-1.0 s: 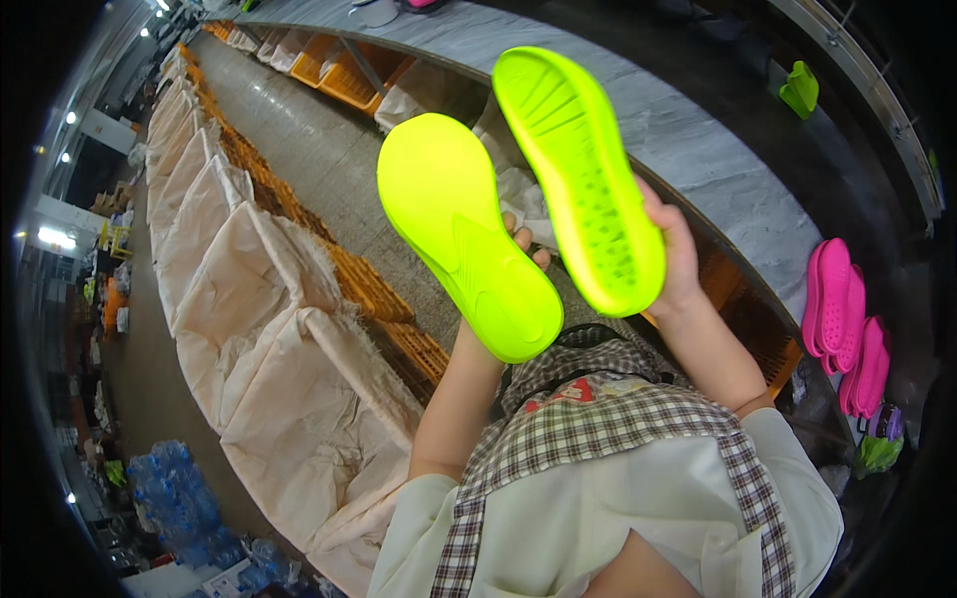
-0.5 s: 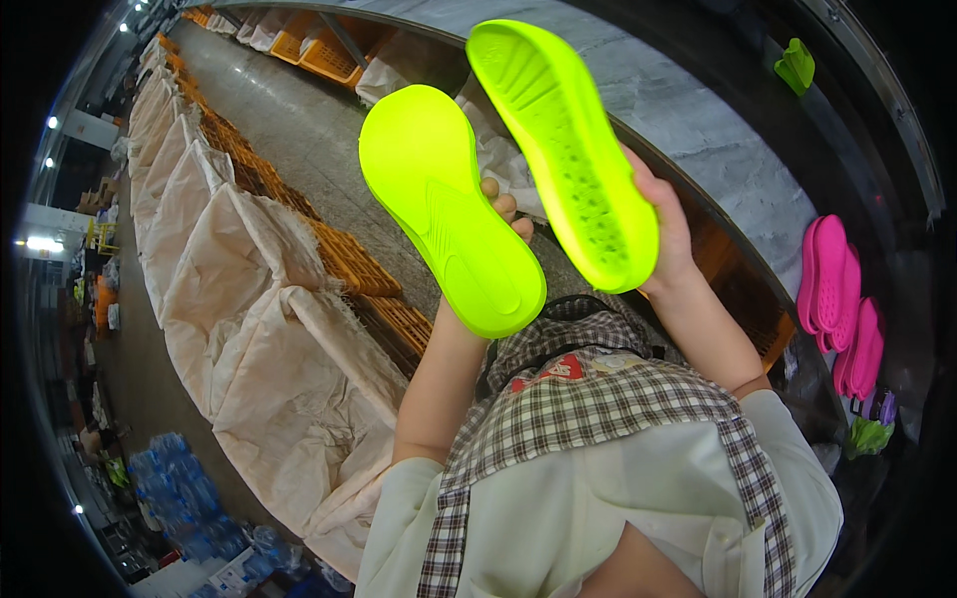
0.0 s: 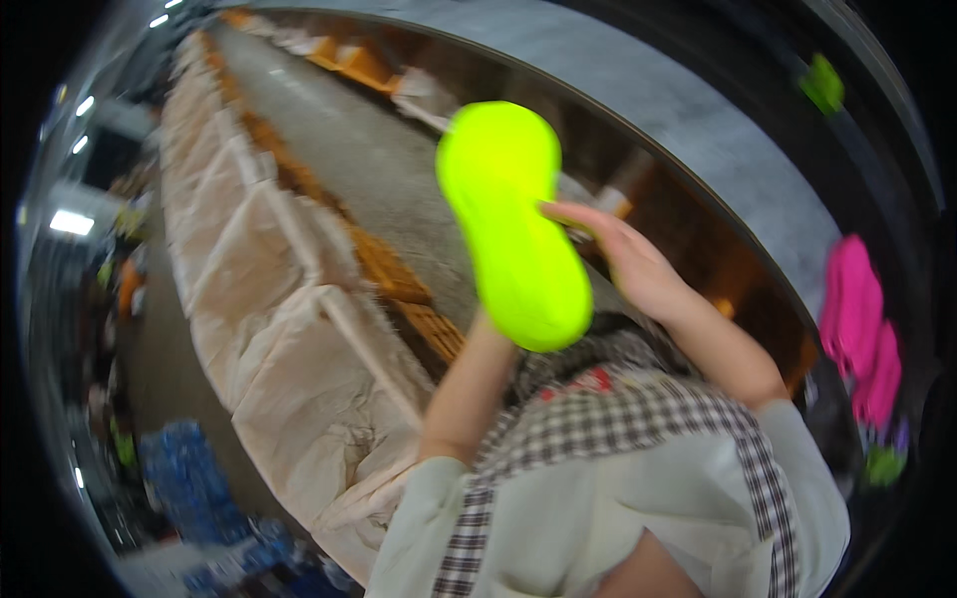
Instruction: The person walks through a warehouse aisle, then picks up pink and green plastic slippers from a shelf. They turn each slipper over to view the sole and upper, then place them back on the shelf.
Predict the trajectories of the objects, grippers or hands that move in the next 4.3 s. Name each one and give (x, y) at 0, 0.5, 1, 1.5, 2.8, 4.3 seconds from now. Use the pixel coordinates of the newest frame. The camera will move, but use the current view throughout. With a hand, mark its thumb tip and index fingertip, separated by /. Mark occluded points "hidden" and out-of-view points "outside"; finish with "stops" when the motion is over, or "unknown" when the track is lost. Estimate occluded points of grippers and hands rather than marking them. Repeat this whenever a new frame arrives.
neon green slipper sole: (508, 232) (527, 198) (653, 207) (817, 233) (813, 217) (813, 217)
neon green slipper sole: (519, 221) (546, 196) (636, 211) (806, 234) (801, 226) (801, 226)
pair of neon green slipper soles: (821, 84) (821, 84) (821, 84) (821, 84) hidden (558, 170)
left hand: (530, 231)/(554, 217) (543, 217)/(502, 184) (595, 253)/(575, 200) (600, 241)/(596, 216) (584, 288)/(575, 281) (547, 149)/(579, 142)
right hand: (602, 222)/(554, 211) (572, 227)/(583, 173) (698, 201)/(652, 198) (833, 229)/(811, 218) (818, 180)/(823, 182) (635, 186)/(626, 145)

